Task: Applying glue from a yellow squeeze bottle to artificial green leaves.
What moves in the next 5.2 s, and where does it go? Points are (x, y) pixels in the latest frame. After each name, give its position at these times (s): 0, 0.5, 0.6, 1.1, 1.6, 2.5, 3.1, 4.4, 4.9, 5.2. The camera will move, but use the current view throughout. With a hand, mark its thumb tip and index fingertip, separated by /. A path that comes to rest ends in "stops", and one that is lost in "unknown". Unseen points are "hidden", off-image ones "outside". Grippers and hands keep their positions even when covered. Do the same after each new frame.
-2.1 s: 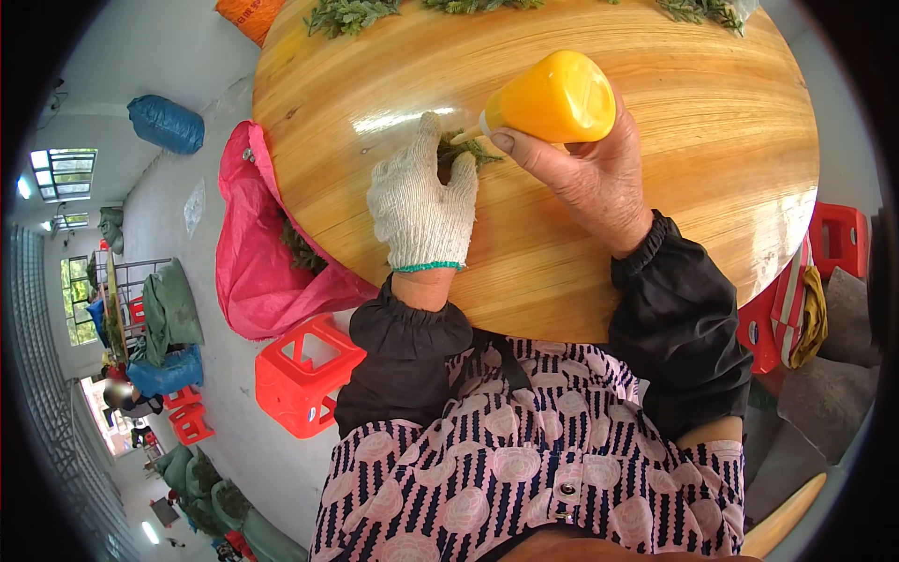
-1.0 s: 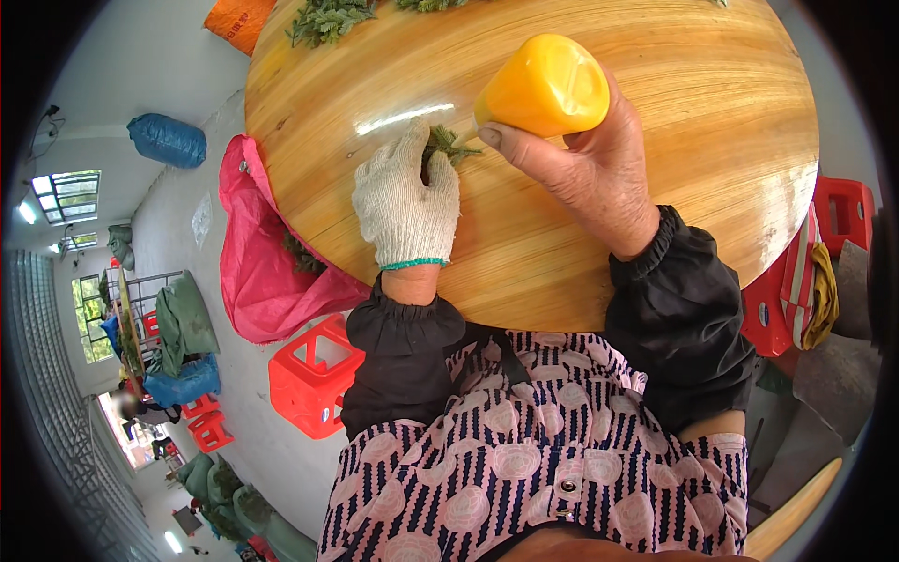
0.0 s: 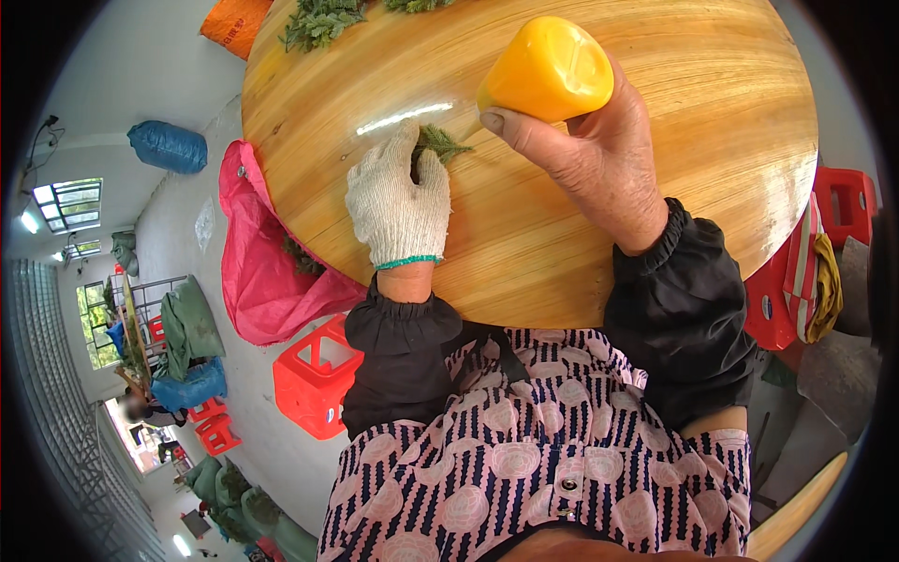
yellow squeeze glue bottle: (548, 73) (572, 56) (606, 35) (616, 23) (622, 4) (610, 13) (605, 30) (632, 44) (567, 138) (560, 143)
green artificial leaf sprig: (437, 143) (437, 141) (437, 141) (254, 230) hidden hidden hidden hidden hidden hidden
green artificial leaf sprig: hidden hidden hidden hidden hidden hidden outside (461, 146) stops
left hand: (427, 155)/(414, 128) (423, 152)/(412, 125) (422, 151)/(416, 124) (265, 227)/(264, 216) (296, 214)/(302, 209) (313, 147)/(306, 122) (414, 9)/outside (465, 160)/(424, 106) (476, 162)/(419, 105) (480, 164)/(426, 108)
right hand: (492, 121)/(518, 55) (520, 97)/(539, 53) (566, 63)/(567, 41) (601, 11)/(600, 12) outside (601, 1)/(595, 0) (602, 17)/(596, 17) (625, 50)/(608, 40) (498, 180)/(535, 87) (501, 183)/(539, 87)

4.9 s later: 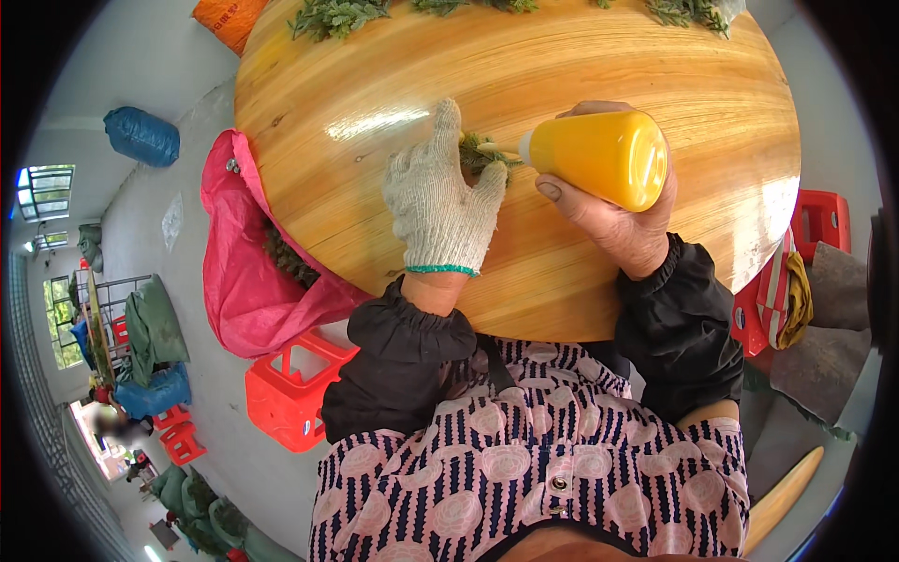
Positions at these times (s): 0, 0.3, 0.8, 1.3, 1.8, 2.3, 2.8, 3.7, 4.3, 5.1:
yellow squeeze glue bottle: (596, 156) (587, 159) (606, 163) (628, 143) (661, 115) (647, 114) (642, 106) (664, 87) (617, 90) (616, 80)
green artificial leaf sprig: (480, 153) (481, 153) (484, 155) (484, 155) (485, 156) (486, 157) (484, 153) (276, 204) hidden hidden
left hand: (491, 169)/(445, 109) (494, 170)/(451, 113) (495, 174)/(458, 117) (487, 175)/(461, 121) (478, 172)/(466, 121) (474, 172)/(466, 120) (472, 170)/(466, 124) (288, 214)/(268, 198) (308, 51)/(293, 42) (370, 181)/(384, 143)
right hand: (533, 185)/(573, 110) (532, 188)/(576, 110) (550, 194)/(591, 122) (575, 176)/(605, 113) (620, 134)/(621, 110) (599, 138)/(608, 111) (599, 122)/(604, 104) (662, 78)/(652, 70) (619, 79)/(611, 76) (615, 72)/(608, 71)

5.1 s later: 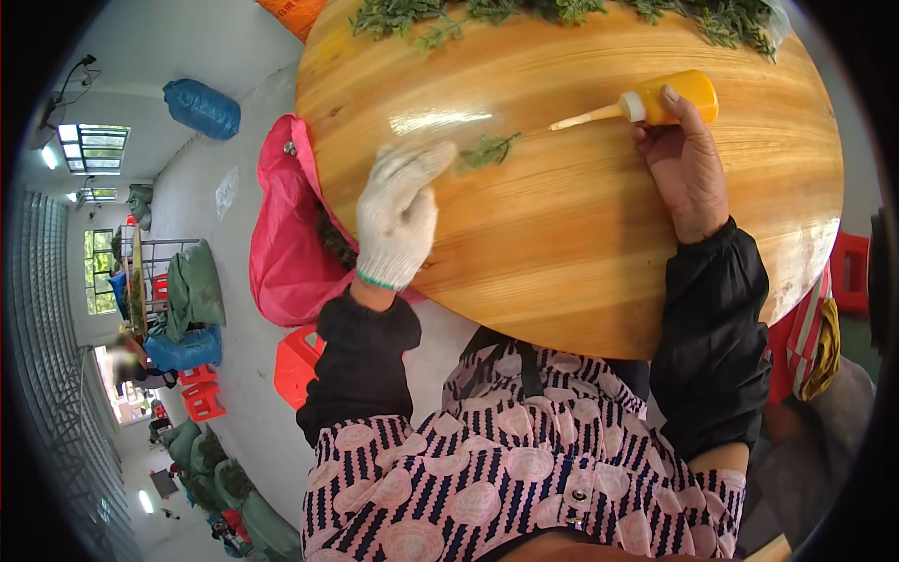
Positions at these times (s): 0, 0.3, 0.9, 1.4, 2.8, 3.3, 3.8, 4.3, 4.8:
yellow squeeze glue bottle: (671, 100) (670, 103) (682, 110) (692, 112) (611, 128) (608, 124) (624, 138) (644, 144) (658, 139)
left hand: (422, 177)/(439, 142) (433, 157)/(418, 123) (485, 178)/(486, 134) (458, 139)/(447, 104) (509, 166)/(478, 109) stops
right hand: (670, 91)/(663, 89) (667, 95)/(660, 89) (682, 106)/(669, 95) (692, 108)/(679, 96) (554, 152)/(584, 109) (552, 151)/(587, 98) (567, 166)/(602, 109) (589, 166)/(614, 123) (614, 158)/(631, 126)

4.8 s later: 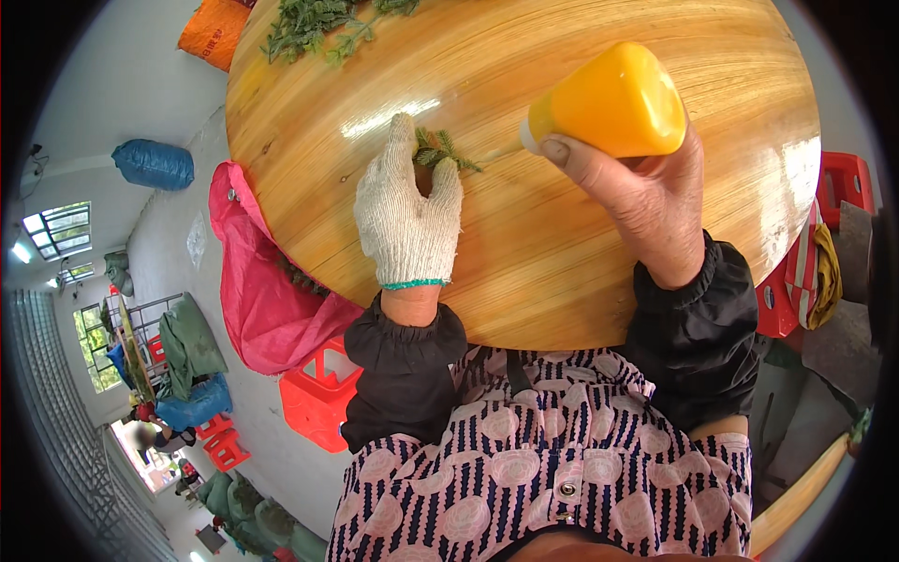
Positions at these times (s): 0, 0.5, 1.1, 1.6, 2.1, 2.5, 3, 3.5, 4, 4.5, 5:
yellow squeeze glue bottle: (607, 107) (648, 61) (609, 66) (624, 54) (603, 73) (591, 72) (590, 73) (608, 65) (620, 61) (629, 58) (643, 51)
green artificial leaf sprig: (350, 41) (350, 41) (350, 41) (405, 78) (449, 142) (453, 141) (452, 138) (454, 138) (455, 137) (452, 137) (331, 215)
left hand: (446, 167)/(405, 119) (413, 176)/(396, 150) (276, 156)/(245, 140) (371, 98)/(347, 64) (420, 162)/(402, 118) (424, 157)/(407, 112) (421, 164)/(409, 120) (419, 166)/(403, 126) (416, 167)/(398, 126) (413, 166)/(396, 128) (319, 253)/(284, 225)
right hand: (558, 141)/(572, 97) (636, 56)/(623, 53) (598, 59)/(592, 59) (614, 49)/(603, 47) (572, 90)/(565, 71) (556, 94)/(550, 73) (550, 94)/(551, 74) (575, 78)/(569, 64) (592, 70)/(588, 59) (606, 62)/(600, 54) (640, 45)/(628, 41)

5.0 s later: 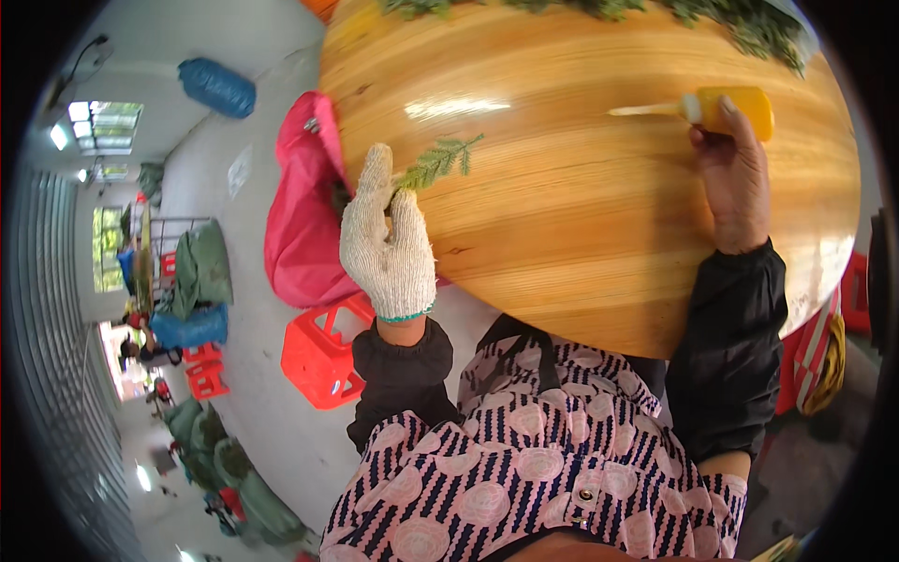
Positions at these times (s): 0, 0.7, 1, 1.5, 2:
green artificial leaf sprig: hidden hidden hidden (528, 25) (531, 149)
left hand: (402, 196)/(379, 158) (317, 203)/(303, 176) (446, 37)/(446, 8) (515, 31)/outside (477, 119)/(468, 74)
right hand: (729, 105)/(719, 98) (713, 105)/(708, 106) (712, 98)/(707, 99) (722, 97)/(712, 94) (727, 102)/(716, 91)

